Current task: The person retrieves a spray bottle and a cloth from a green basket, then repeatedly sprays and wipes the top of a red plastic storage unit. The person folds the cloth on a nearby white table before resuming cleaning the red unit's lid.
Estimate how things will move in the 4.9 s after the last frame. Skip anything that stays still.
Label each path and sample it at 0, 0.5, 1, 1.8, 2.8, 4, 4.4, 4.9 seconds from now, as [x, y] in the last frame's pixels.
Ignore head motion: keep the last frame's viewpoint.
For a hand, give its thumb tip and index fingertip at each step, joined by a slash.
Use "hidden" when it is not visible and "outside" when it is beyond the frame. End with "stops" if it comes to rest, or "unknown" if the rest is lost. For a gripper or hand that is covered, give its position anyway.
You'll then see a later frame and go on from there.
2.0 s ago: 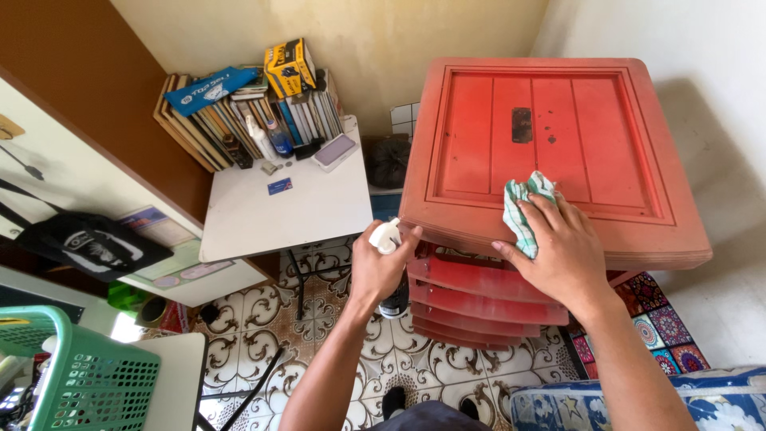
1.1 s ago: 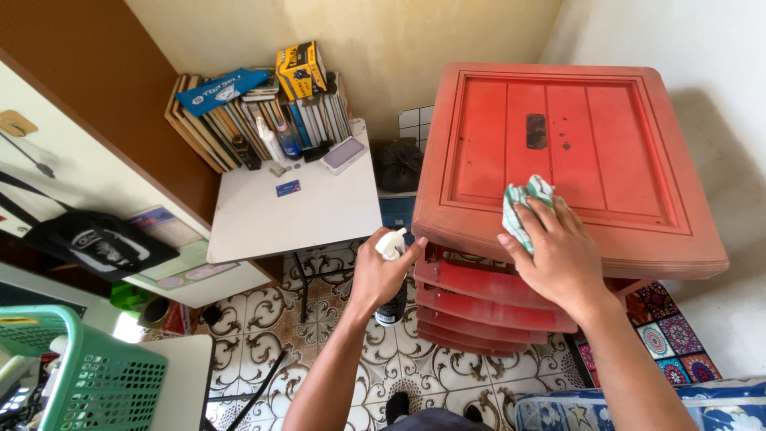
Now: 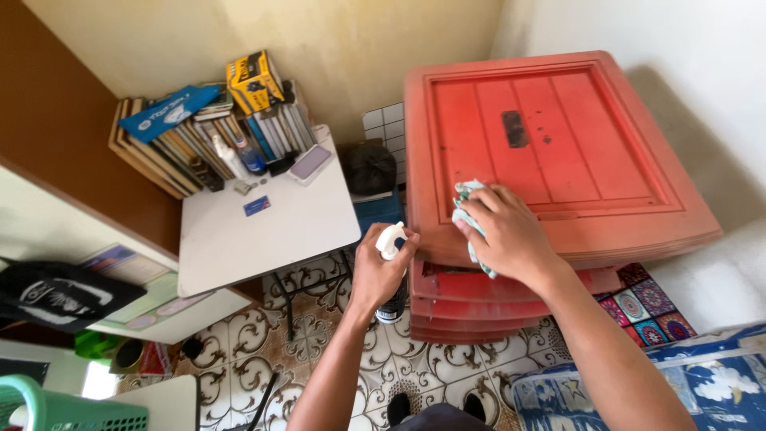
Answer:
black spray bottle with white trigger: [389, 275] [397, 268] [387, 259] [391, 260] [491, 134] [432, 186] [434, 204] [416, 254]
green and white checked cloth: [473, 223] [550, 212] [426, 219] [642, 203] [576, 153] [585, 150] [582, 151] [549, 157]
left hand: [414, 239]/[408, 237] [440, 259]/[415, 234] [409, 244]/[405, 221] [422, 242]/[402, 224] [531, 89]/[511, 82] [504, 158]/[462, 161] [500, 150]/[455, 167] [465, 191]/[433, 208]
right hand: [459, 225]/[464, 208] [528, 225]/[543, 193] [411, 255]/[414, 211] [640, 208]/[644, 192] [552, 183]/[566, 139] [561, 181]/[575, 141] [562, 180]/[575, 139] [539, 194]/[543, 151]

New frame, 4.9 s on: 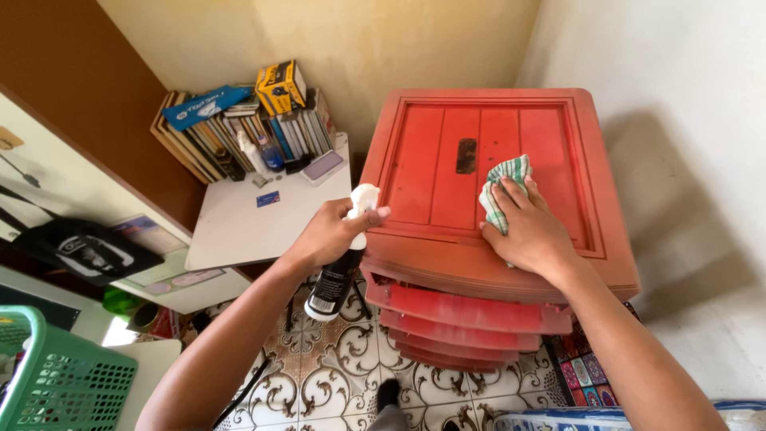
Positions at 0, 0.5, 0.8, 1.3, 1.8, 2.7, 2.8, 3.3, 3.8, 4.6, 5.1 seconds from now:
black spray bottle with white trigger: [340, 263] [301, 282] [289, 272] [284, 249] [304, 191] [343, 177] [341, 181] [345, 185] [344, 185] [348, 178] [356, 175]
green and white checked cloth: [504, 194] [426, 229] [380, 233] [368, 190] [385, 125] [392, 120] [394, 131] [393, 175] [401, 162] [417, 113] [412, 114]
left hand: [388, 212]/[372, 224] [348, 244]/[348, 246] [331, 243]/[334, 246] [319, 218]/[327, 217] [332, 161]/[337, 162] [375, 170]/[371, 148] [376, 170]/[370, 148] [377, 171]/[371, 152] [377, 169]/[370, 157] [380, 167]/[373, 151] [376, 172]/[370, 157]
right hand: [487, 228]/[501, 187] [423, 256]/[417, 218] [368, 264]/[377, 228] [349, 210]/[371, 179] [367, 139]/[381, 110] [386, 138]/[388, 115] [390, 152]/[392, 130] [387, 187]/[391, 175] [410, 180]/[394, 162] [422, 125]/[409, 113] [416, 129]/[405, 116]

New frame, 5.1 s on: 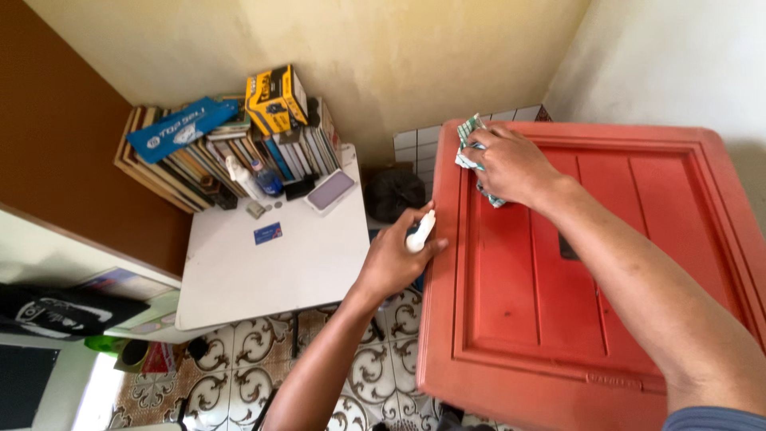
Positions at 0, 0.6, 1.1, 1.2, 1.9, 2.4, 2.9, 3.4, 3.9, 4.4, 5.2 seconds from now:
black spray bottle with white trigger: [414, 245] [396, 320] [393, 341] [393, 340] [423, 372] [584, 422] outside [725, 325] [617, 267] [563, 214] [530, 185]
green and white checked cloth: [475, 153] [465, 260] [475, 314] [477, 317] [602, 354] [724, 363] outside outside [742, 210] [689, 138] [639, 131]
left hand: [445, 246]/[429, 217] [437, 324]/[420, 271] [430, 350]/[422, 297] [429, 349]/[421, 297] [458, 375]/[441, 322] [644, 430]/[620, 387] outside outside [682, 199]/[661, 194] [623, 148]/[607, 156] [575, 121]/[562, 131]
right hand: [483, 174]/[465, 155] [488, 292]/[460, 279] [468, 362]/[460, 345] [464, 364]/[464, 357] [609, 409]/[575, 354] [740, 426]/[701, 377] outside outside [761, 257]/[720, 224] [698, 176]/[673, 148] [648, 154]/[625, 134]

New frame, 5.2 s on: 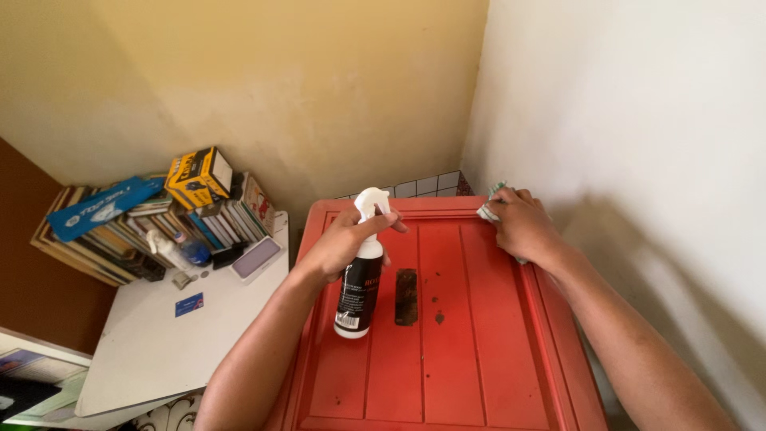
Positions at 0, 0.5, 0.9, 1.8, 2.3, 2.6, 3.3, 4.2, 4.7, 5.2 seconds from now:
black spray bottle with white trigger: [361, 272] [298, 272] [247, 287] [256, 292] [247, 333] [235, 349] [217, 403] outside outside outside
green and white checked cloth: [496, 210] [433, 217] [385, 217] [355, 252] [389, 298] [415, 324] [441, 347] outside outside [456, 403]
left hand: [390, 215]/[395, 220] [331, 215]/[332, 230] [276, 237]/[284, 240] [292, 274]/[296, 237] [292, 313]/[296, 275] [273, 312]/[287, 293] [279, 368]/[265, 358] outside outside/[298, 425] outside
right hand: [504, 230]/[486, 211] [438, 222]/[425, 207] [384, 224]/[374, 212] [344, 296]/[347, 260] [373, 349]/[373, 297] [397, 377]/[399, 318] [418, 395]/[428, 338] outside outside outside/[454, 392]

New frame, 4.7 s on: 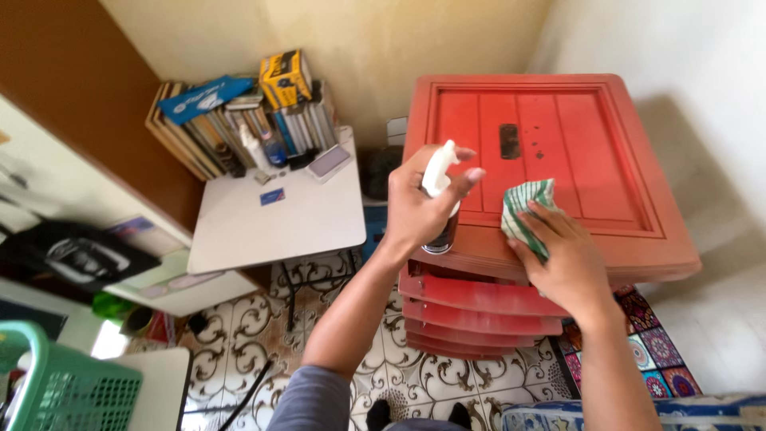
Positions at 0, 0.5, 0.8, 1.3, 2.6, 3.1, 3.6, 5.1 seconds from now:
black spray bottle with white trigger: [440, 204] [435, 224] [407, 290] [401, 295] [401, 297] [396, 291] [375, 272] [377, 262]
green and white checked cloth: [528, 213] [552, 201] [553, 200] [554, 204] stops
left hand: [478, 176]/[467, 158] [466, 222]/[462, 164] [441, 262]/[433, 251] [433, 273]/[428, 266] [434, 271]/[429, 268] [429, 269]/[423, 253] [414, 238]/[406, 243] [420, 223]/[414, 231]
right hand: [513, 245]/[521, 216] [518, 227]/[547, 199] [521, 227]/[546, 200] [522, 231]/[546, 204] stops

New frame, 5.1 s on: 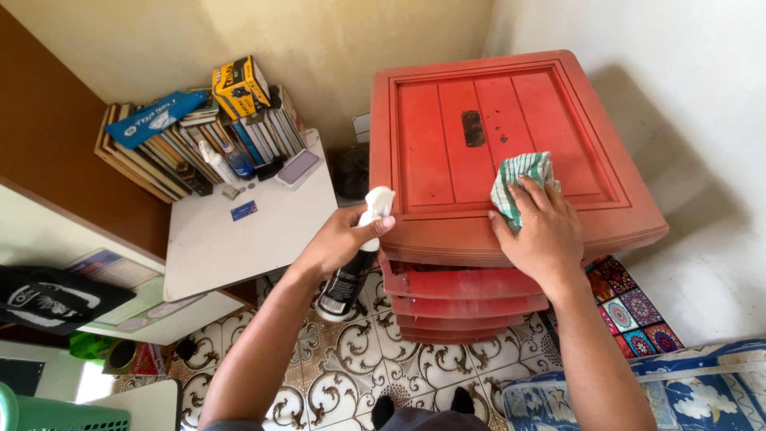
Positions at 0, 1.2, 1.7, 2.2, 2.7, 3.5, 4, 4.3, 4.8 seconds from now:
black spray bottle with white trigger: [353, 263] [374, 251] [376, 281] [368, 278] [380, 300] [401, 323] [407, 324] [414, 331] [378, 298]
green and white checked cloth: [522, 187] [544, 155] [437, 166] [572, 185] [485, 204] [478, 213] stops
left hand: [391, 219]/[387, 227] [387, 197]/[400, 209] [377, 259]/[386, 241] [360, 261]/[383, 248] [359, 274]/[406, 258] [385, 298]/[438, 302] [397, 301]/[445, 300] [400, 300]/[450, 298] [386, 251]/[407, 254]
right hand: [494, 216]/[514, 188] [515, 177]/[534, 145] [421, 205]/[421, 162] [575, 221]/[564, 179] [474, 236]/[482, 195] [424, 288]/[437, 287] [438, 287]/[447, 298] [440, 289]/[448, 295] [455, 250]/[462, 220]

